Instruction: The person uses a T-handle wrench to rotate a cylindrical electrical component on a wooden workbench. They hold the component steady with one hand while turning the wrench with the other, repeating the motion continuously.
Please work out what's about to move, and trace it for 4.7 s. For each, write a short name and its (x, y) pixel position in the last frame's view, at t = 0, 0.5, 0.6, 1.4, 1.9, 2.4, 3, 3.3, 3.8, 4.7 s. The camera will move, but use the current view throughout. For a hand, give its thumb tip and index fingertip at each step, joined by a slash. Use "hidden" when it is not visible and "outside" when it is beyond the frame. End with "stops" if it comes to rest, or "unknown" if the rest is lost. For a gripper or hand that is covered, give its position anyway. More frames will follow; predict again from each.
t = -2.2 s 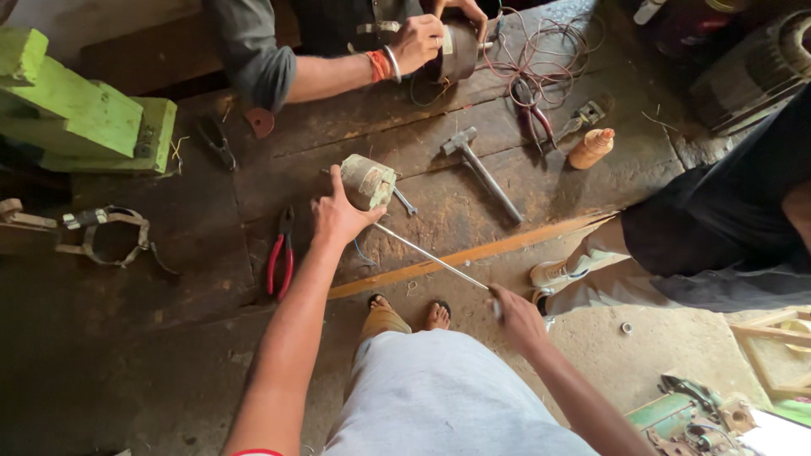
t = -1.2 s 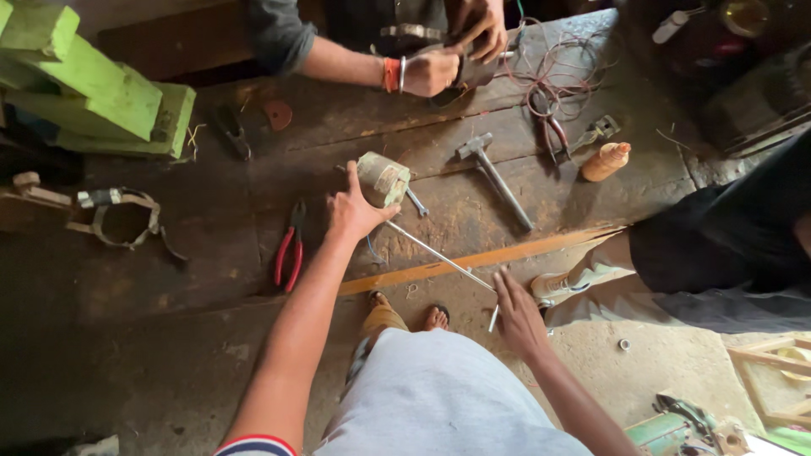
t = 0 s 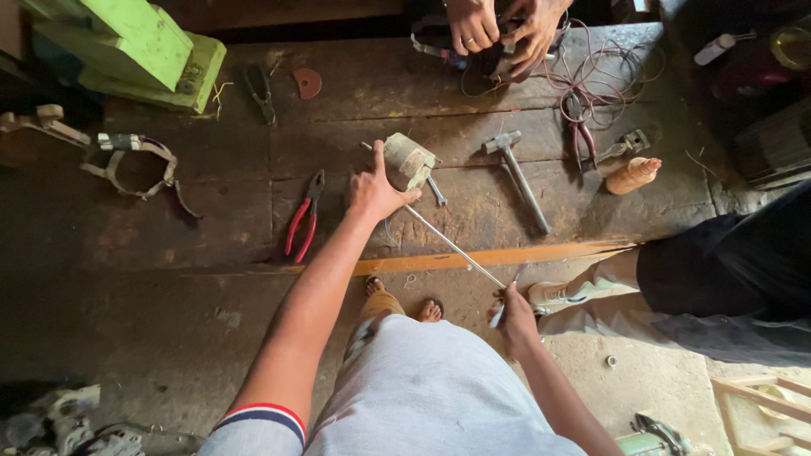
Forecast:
left hand: (416, 195)/(374, 136) (416, 197)/(375, 138) (417, 197)/(375, 139) (419, 200)/(377, 141) (420, 201)/(378, 143) (420, 196)/(379, 138) (419, 195)/(381, 135) (420, 197)/(380, 138) (414, 193)/(375, 137) (408, 207)/(393, 147)
right hand: (509, 286)/(493, 294) (506, 295)/(515, 287) (515, 289)/(508, 300) (508, 295)/(502, 301) (515, 290)/(510, 294) (513, 309)/(520, 280) (499, 308)/(509, 279) (504, 298)/(505, 295) (515, 302)/(537, 272) (513, 314)/(542, 275)

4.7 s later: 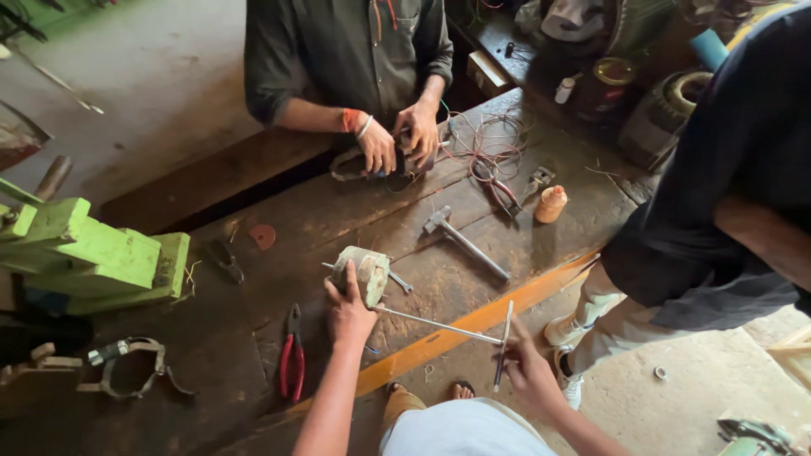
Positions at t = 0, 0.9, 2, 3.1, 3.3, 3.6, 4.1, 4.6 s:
steel T-handle wrench: (440, 324) (438, 335) (454, 314) (437, 319) (448, 325) (437, 323) (441, 330) (449, 334)
left hand: (383, 305)/(348, 262) (387, 308)/(350, 259) (405, 301)/(354, 260) (404, 302)/(358, 258) (404, 306)/(362, 259) (406, 303)/(362, 257) (397, 298)/(371, 260) (406, 306)/(363, 257)
right hand: (510, 364)/(517, 316) (509, 334)/(503, 354) (529, 328)/(525, 339) (506, 352)/(504, 318) (515, 343)/(515, 366) (499, 352)/(508, 331) (507, 372)/(504, 359) (516, 368)/(524, 340)

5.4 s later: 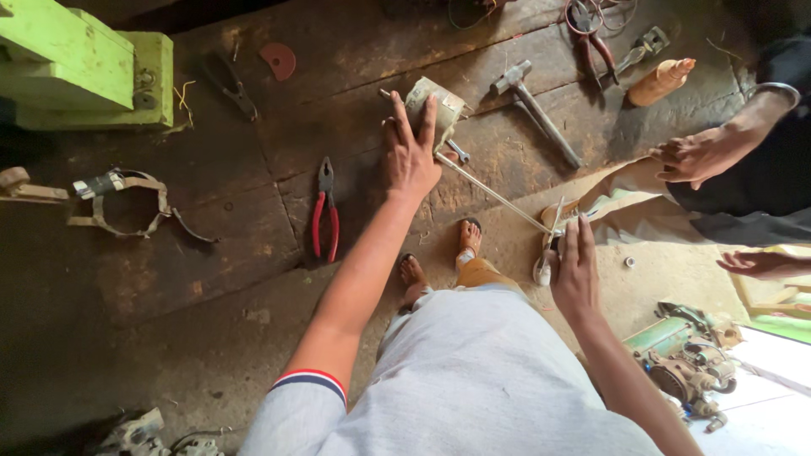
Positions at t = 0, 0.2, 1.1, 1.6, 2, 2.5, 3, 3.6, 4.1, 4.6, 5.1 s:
right hand: (557, 249)/(572, 225) (559, 234)/(557, 213) (567, 234)/(554, 230) (566, 246)/(573, 230) (564, 244)/(558, 238) (558, 240)/(553, 244) (566, 260)/(581, 225) (545, 248)/(550, 238) (539, 259)/(546, 239) (561, 251)/(569, 230) (555, 245)/(570, 226)

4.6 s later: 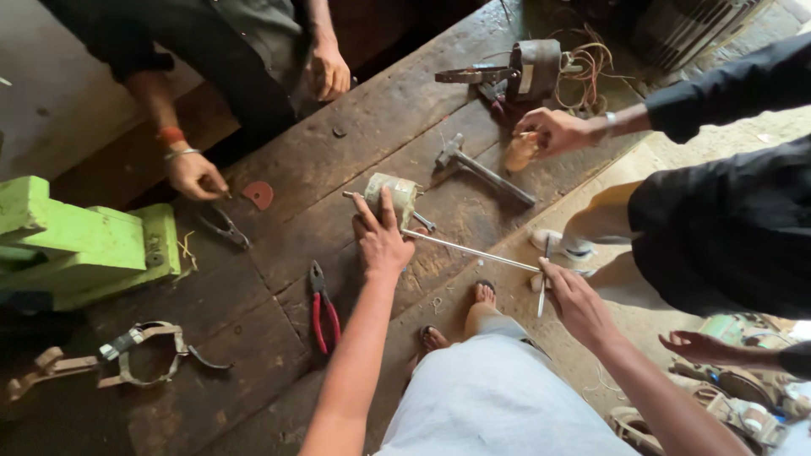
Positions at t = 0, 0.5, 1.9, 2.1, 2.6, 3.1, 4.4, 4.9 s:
steel T-handle wrench: (473, 251) (471, 258) (484, 261) (486, 256) (486, 252) (490, 254) (483, 258) (490, 255)
left hand: (424, 228)/(383, 188) (427, 232)/(386, 187) (436, 231)/(380, 200) (432, 233)/(377, 199) (432, 234)/(377, 203) stops
right hand: (549, 289)/(549, 267) (543, 285)/(549, 262) (561, 282)/(553, 272) (560, 272)/(550, 271) (559, 264)/(548, 275) (560, 267)/(557, 275) (550, 278)/(544, 263) (564, 260)/(563, 254)

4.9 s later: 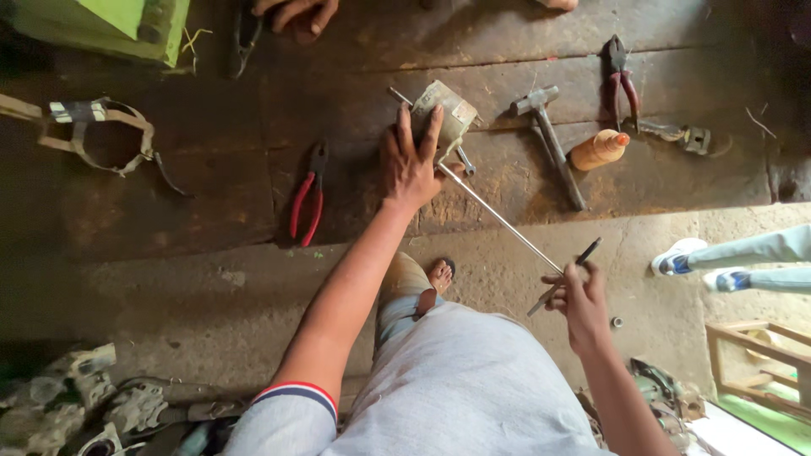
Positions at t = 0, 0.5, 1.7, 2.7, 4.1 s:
steel T-handle wrench: (503, 222) (502, 214) (503, 218) (488, 226) (522, 219)
pale cylindrical electric motor: (442, 115) (440, 119) (442, 121) (441, 128) (426, 146)
left hand: (462, 167)/(439, 109) (453, 151)/(436, 113) (453, 155)/(434, 117) stops
right hand: (572, 267)/(570, 260) (551, 277)/(575, 250) (567, 276)/(585, 242) (535, 283)/(536, 268) (573, 284)/(574, 274)

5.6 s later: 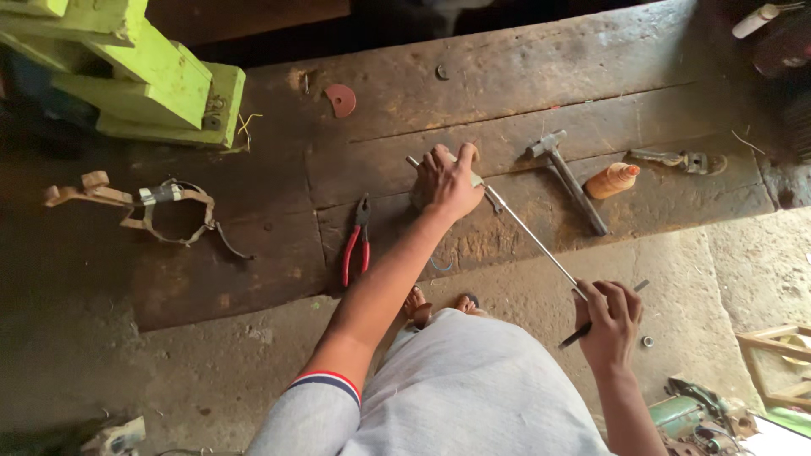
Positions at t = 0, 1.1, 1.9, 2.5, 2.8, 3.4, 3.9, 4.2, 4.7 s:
steel T-handle wrench: (535, 239) (525, 256) (519, 241) (517, 236) (517, 236) (514, 232) (516, 229) (519, 236) (514, 224)
pale cylindrical electric motor: (450, 180) (449, 180) (449, 173) (447, 176) (442, 172) (439, 174) stops
left hand: (480, 189)/(471, 157) (485, 184)/(464, 159) (482, 179)/(457, 145) (488, 184)/(449, 137) (483, 182)/(442, 141) stops
right hand: (577, 295)/(578, 282) (588, 308)/(574, 313) (575, 289)/(556, 294) (587, 279)/(560, 294) (577, 289)/(576, 281) (568, 285)/(556, 288) (571, 283)/(557, 292) (568, 290)/(579, 275) (578, 281)/(572, 276)

